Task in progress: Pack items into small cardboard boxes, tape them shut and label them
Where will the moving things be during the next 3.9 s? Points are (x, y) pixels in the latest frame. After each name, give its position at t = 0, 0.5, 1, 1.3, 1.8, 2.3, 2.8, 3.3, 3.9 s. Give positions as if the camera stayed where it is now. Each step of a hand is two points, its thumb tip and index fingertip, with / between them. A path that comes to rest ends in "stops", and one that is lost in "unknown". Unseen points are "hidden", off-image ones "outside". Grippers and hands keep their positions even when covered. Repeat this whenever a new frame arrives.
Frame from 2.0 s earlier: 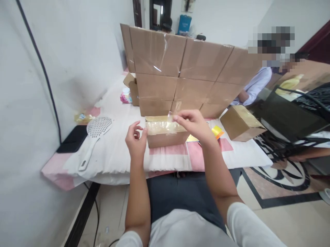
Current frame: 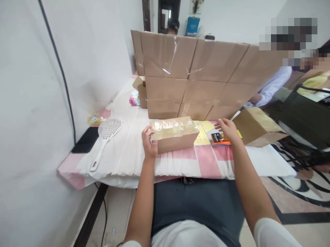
small taped cardboard box: (174, 134) (171, 136) (171, 136) (171, 136) (170, 136) (169, 137) (168, 136) (166, 136) (172, 137)
small blue and white label sticker: hidden hidden hidden hidden (203, 128) (195, 137) (191, 138) (191, 139) (193, 141)
left hand: (155, 140)/(155, 133) (149, 139)/(149, 134) (149, 139)/(149, 134) (149, 139)/(149, 134) (150, 139)/(149, 134) (147, 140)/(148, 135) (148, 140)/(150, 135) (147, 140)/(147, 134) (146, 140)/(147, 133)
right hand: (217, 120)/(214, 124) (198, 127)/(200, 125) (201, 127)/(199, 127) (203, 129)/(199, 126) (204, 128)/(203, 125) (196, 138)/(196, 137) (194, 142)/(190, 138) (194, 144)/(190, 137) (196, 143)/(192, 139)

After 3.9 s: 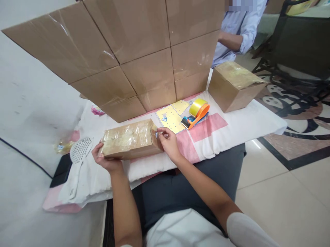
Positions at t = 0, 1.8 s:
small taped cardboard box: (131, 139) (277, 129)
left hand: (101, 154)/(103, 145) (87, 162)/(102, 147)
right hand: (159, 135)/(157, 131) (263, 149)/outside

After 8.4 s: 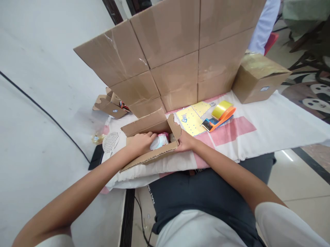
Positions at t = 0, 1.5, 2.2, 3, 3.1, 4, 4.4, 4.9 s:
orange and blue tape dispenser with yellow roll: (219, 116) (219, 116) (219, 116) (219, 116) (219, 116) (216, 118) (212, 120) (214, 122)
left hand: (153, 147)/(156, 137) (139, 127)/(144, 125) (126, 147)/(124, 146) (147, 146)/(145, 135) (147, 146)/(145, 135) (151, 144)/(149, 135) (195, 143)/(190, 131) (209, 134)/(213, 140)

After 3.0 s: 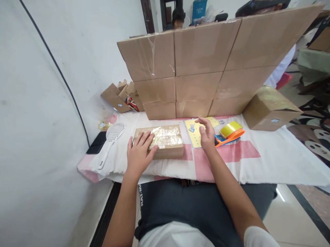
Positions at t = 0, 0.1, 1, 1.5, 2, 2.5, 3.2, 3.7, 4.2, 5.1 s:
orange and blue tape dispenser with yellow roll: (229, 134) (229, 134) (225, 135) (225, 136) (226, 138) (231, 136) (227, 145) hidden hidden (227, 139)
strip of clear tape: hidden hidden hidden hidden hidden (219, 152) (221, 169) (204, 170) (138, 141) (141, 134)
left hand: (155, 145)/(155, 134) (155, 145)/(155, 134) (159, 144)/(158, 135) (204, 153)/(201, 141) (219, 149)/(221, 155) (223, 157)/(222, 161) (229, 167)/(228, 170) (208, 164)/(206, 151) (138, 137)/(132, 125) (135, 139)/(130, 127)
right hand: (200, 127)/(198, 119) (217, 120)/(214, 120) (223, 132)/(224, 134) (225, 133)/(221, 130) (234, 137)/(227, 146) (242, 135)/(232, 144) (241, 129)/(232, 136) unknown

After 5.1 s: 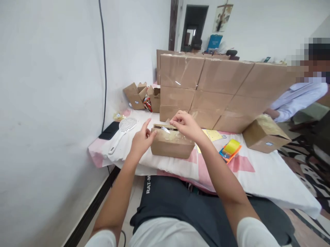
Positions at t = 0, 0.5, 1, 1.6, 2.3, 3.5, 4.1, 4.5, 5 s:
small blue and white label sticker: hidden hidden hidden hidden (199, 136) (193, 139) (191, 142) stops
strip of clear tape: (164, 128) (156, 128) (158, 133) (160, 133) hidden hidden hidden hidden hidden
left hand: (156, 132)/(152, 121) (150, 132)/(157, 127) (155, 141)/(158, 137) (154, 141)/(157, 138) (154, 143)/(154, 139) stops
right hand: (169, 122)/(171, 127) (158, 124)/(160, 128) (156, 128)/(158, 121) (162, 122)/(165, 124) (202, 137)/(199, 134) (191, 142)/(192, 137) (193, 148)/(189, 141) (192, 149)/(188, 143) (190, 142)/(188, 141)

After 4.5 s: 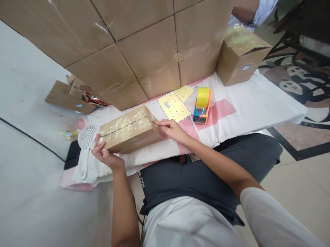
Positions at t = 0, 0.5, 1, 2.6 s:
left hand: (107, 149)/(106, 146) (107, 149)/(106, 144) (108, 148)/(106, 144) (116, 142)/(107, 134)
right hand: (159, 127)/(151, 124) (154, 120)/(152, 120) (160, 127)/(152, 122) unknown

